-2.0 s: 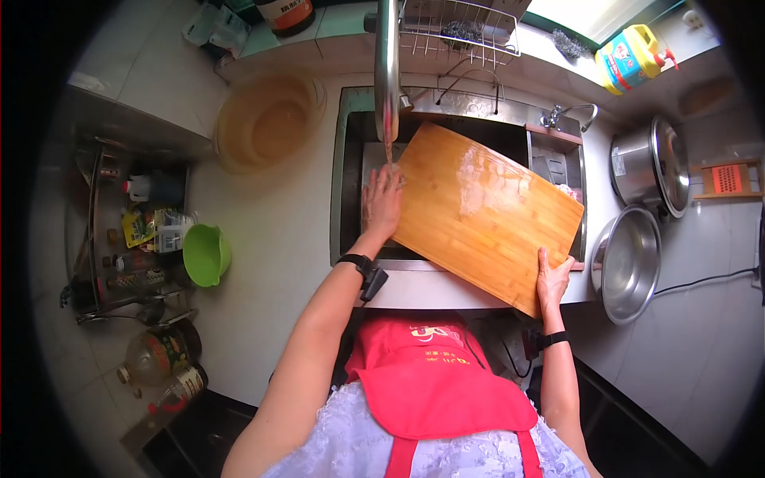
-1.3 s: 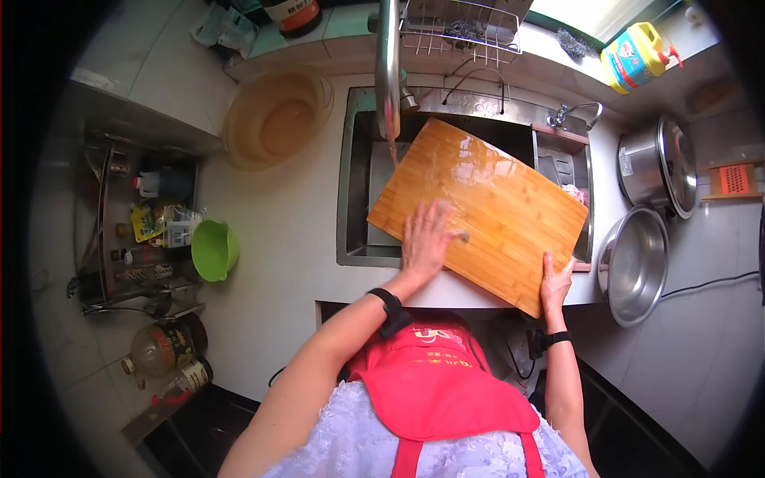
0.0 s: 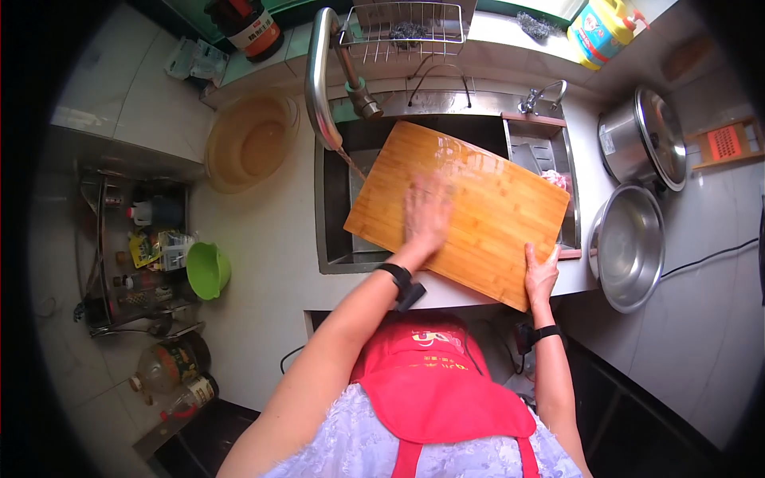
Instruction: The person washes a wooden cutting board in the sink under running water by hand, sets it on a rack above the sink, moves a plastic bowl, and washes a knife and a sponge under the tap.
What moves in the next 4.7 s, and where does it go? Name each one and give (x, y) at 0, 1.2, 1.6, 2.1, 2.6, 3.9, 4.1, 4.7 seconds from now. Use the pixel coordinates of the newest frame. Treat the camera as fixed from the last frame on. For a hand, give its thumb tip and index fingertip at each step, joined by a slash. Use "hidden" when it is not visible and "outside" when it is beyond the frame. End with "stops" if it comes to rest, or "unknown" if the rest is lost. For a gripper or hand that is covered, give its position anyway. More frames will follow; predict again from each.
left hand: (439, 200)/(434, 174) (444, 179)/(442, 156) (503, 216)/(508, 192) (373, 207)/(364, 184) (370, 207)/(350, 193) (356, 217)/(358, 203) (349, 199)/(353, 197) (395, 228)/(389, 233)
right hand: (530, 244)/(550, 243) (528, 247)/(551, 247) (528, 247)/(553, 247) (529, 246)/(552, 246) (531, 248)/(555, 246) (534, 246)/(549, 247) (530, 253)/(550, 254) (518, 283)/(542, 288)

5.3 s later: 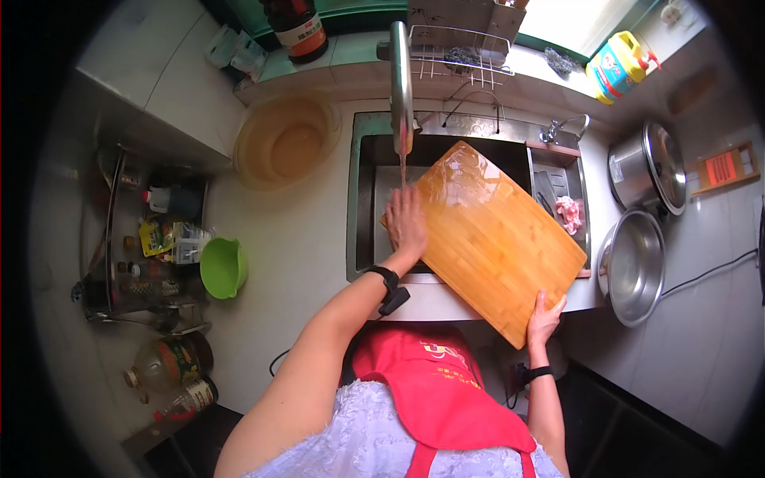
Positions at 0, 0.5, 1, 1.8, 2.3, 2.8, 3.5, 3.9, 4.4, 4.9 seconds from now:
wooden cutting board: (488, 239) (481, 234) (479, 235) (480, 235) (481, 236) (481, 236) (486, 237) (477, 240) (430, 230) (403, 229)
left hand: (426, 211)/(417, 191) (423, 206)/(431, 183) (448, 206)/(438, 180) (495, 259)/(502, 236) (420, 193)/(407, 173) (522, 220)/(532, 206) (403, 200)/(397, 191) (385, 203)/(392, 209) (338, 228)/(351, 230) (311, 241)/(335, 241)
right hand: (543, 291)/(565, 294) (540, 282)/(562, 281) (539, 282)/(563, 283) (540, 281)/(562, 283) (540, 282)/(563, 283) (540, 282)/(561, 283) (541, 282)/(563, 282) (546, 276)/(566, 270) (512, 229)/(529, 213) (472, 198)/(489, 186)

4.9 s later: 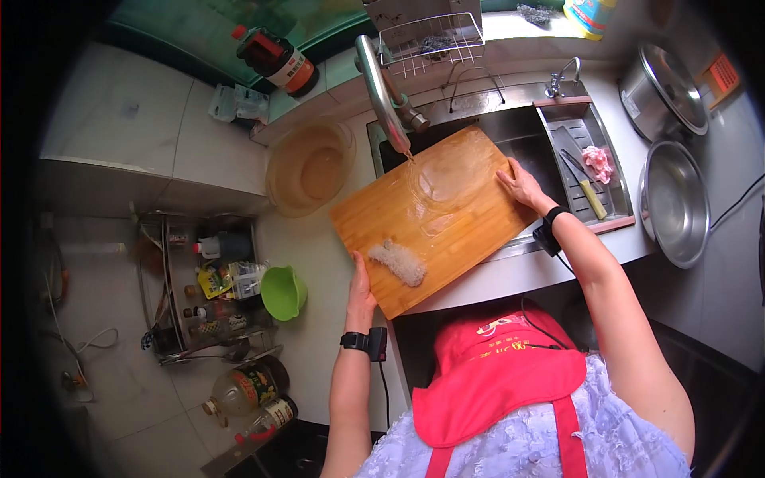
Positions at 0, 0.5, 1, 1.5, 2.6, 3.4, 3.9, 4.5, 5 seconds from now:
grey mesh scrubbing cloth: (398, 262) (389, 260) (469, 161) (406, 237) hidden (399, 263) (380, 243) (358, 220) (398, 217)
left hand: (355, 250)/(378, 245) (354, 257)/(367, 261) (354, 258)/(367, 262) (352, 257)/(366, 260) (352, 256)/(364, 261) (343, 259)/(359, 262) (350, 259)/(362, 261) (354, 261)/(363, 266) (354, 263)/(363, 268)
right hand: (496, 172)/(511, 157) (398, 261)/(388, 237) (466, 174)/(458, 154) (404, 266)/(394, 241) (464, 231)/(460, 206) (404, 287)/(387, 266) (480, 175)/(478, 154) (374, 240)/(357, 225) (444, 171)/(440, 150)

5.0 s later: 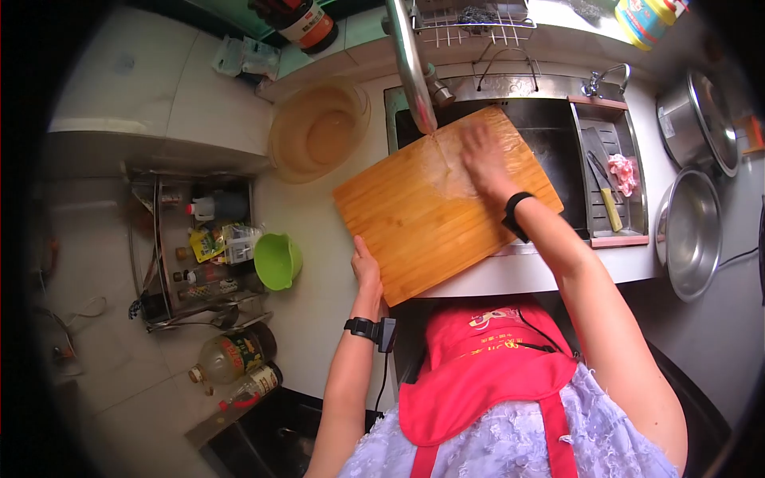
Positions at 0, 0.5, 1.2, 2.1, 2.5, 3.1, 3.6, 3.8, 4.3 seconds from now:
wooden cutting board: (445, 201) (449, 203) (449, 202) (451, 202) (490, 194) (526, 191) (470, 181) (461, 172) (474, 148)
grey mesh scrubbing cloth: (410, 198) (457, 201) (448, 223) (640, 193) stops
left hand: (355, 238)/(364, 242) (356, 237)/(369, 240) (356, 236)/(369, 238) (353, 236)/(364, 240) (382, 209)/(391, 219) (409, 173)/(418, 187) (356, 185)/(371, 191) (348, 183)/(362, 186) (355, 165)/(368, 168)
right hand: (463, 152)/(462, 129) (453, 226)/(442, 200) (446, 253)/(434, 229) (530, 163)/(530, 178) (586, 183)/(578, 189) (617, 212)/(608, 212) (562, 187)/(559, 183) (553, 173)/(549, 169) (567, 157)/(566, 151)

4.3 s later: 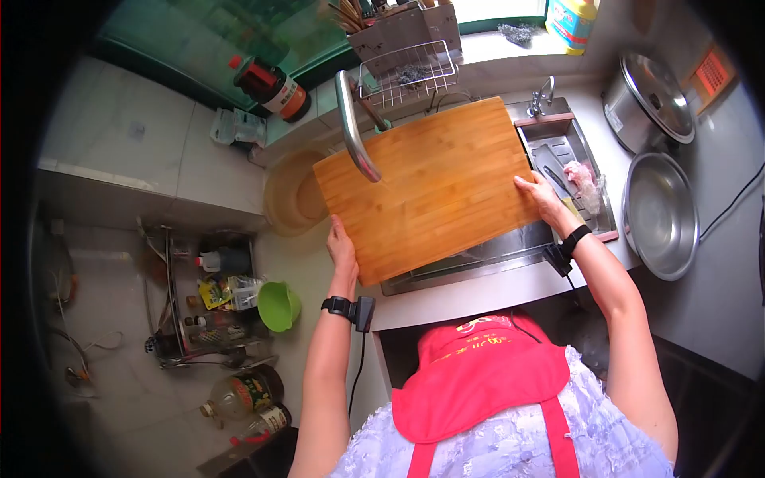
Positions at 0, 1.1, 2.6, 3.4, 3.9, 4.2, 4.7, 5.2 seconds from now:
wooden cutting board: (430, 188) (473, 185) (470, 230) (428, 226) (424, 224) stops
grey mesh scrubbing cloth: (589, 190) (589, 190) (589, 190) (589, 190) (597, 193) (590, 185) (463, 205) (488, 193)
left hand: (334, 216)/(346, 218) (379, 218)/(401, 223) (376, 253)/(385, 237) (352, 254)/(354, 254) (345, 254)/(350, 260) (342, 254)/(345, 259) (348, 237)/(349, 246) (348, 237)/(349, 244)
right hand: (515, 177)/(517, 172) (556, 188)/(558, 172) (565, 218)/(558, 203) (499, 201)/(500, 185) (567, 177)/(566, 163) (585, 185)/(587, 175) (464, 202)/(464, 185) (479, 197)/(484, 177)

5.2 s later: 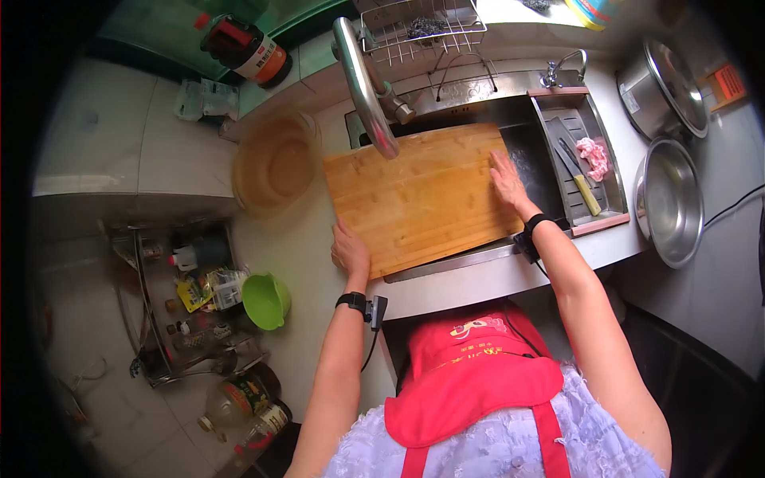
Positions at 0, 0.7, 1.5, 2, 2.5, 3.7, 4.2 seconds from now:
grey mesh scrubbing cloth: (503, 167) hidden hidden hidden (501, 152) hidden hidden
left hand: (341, 218)/(342, 225) (342, 220)/(332, 213) (342, 219)/(334, 211) unknown
right hand: (486, 170)/(491, 148) (391, 193)/(396, 164) (387, 209)/(373, 188) (469, 141)/(483, 121) (476, 162)/(484, 138) (461, 221)/(458, 192) (348, 222)/(329, 205)

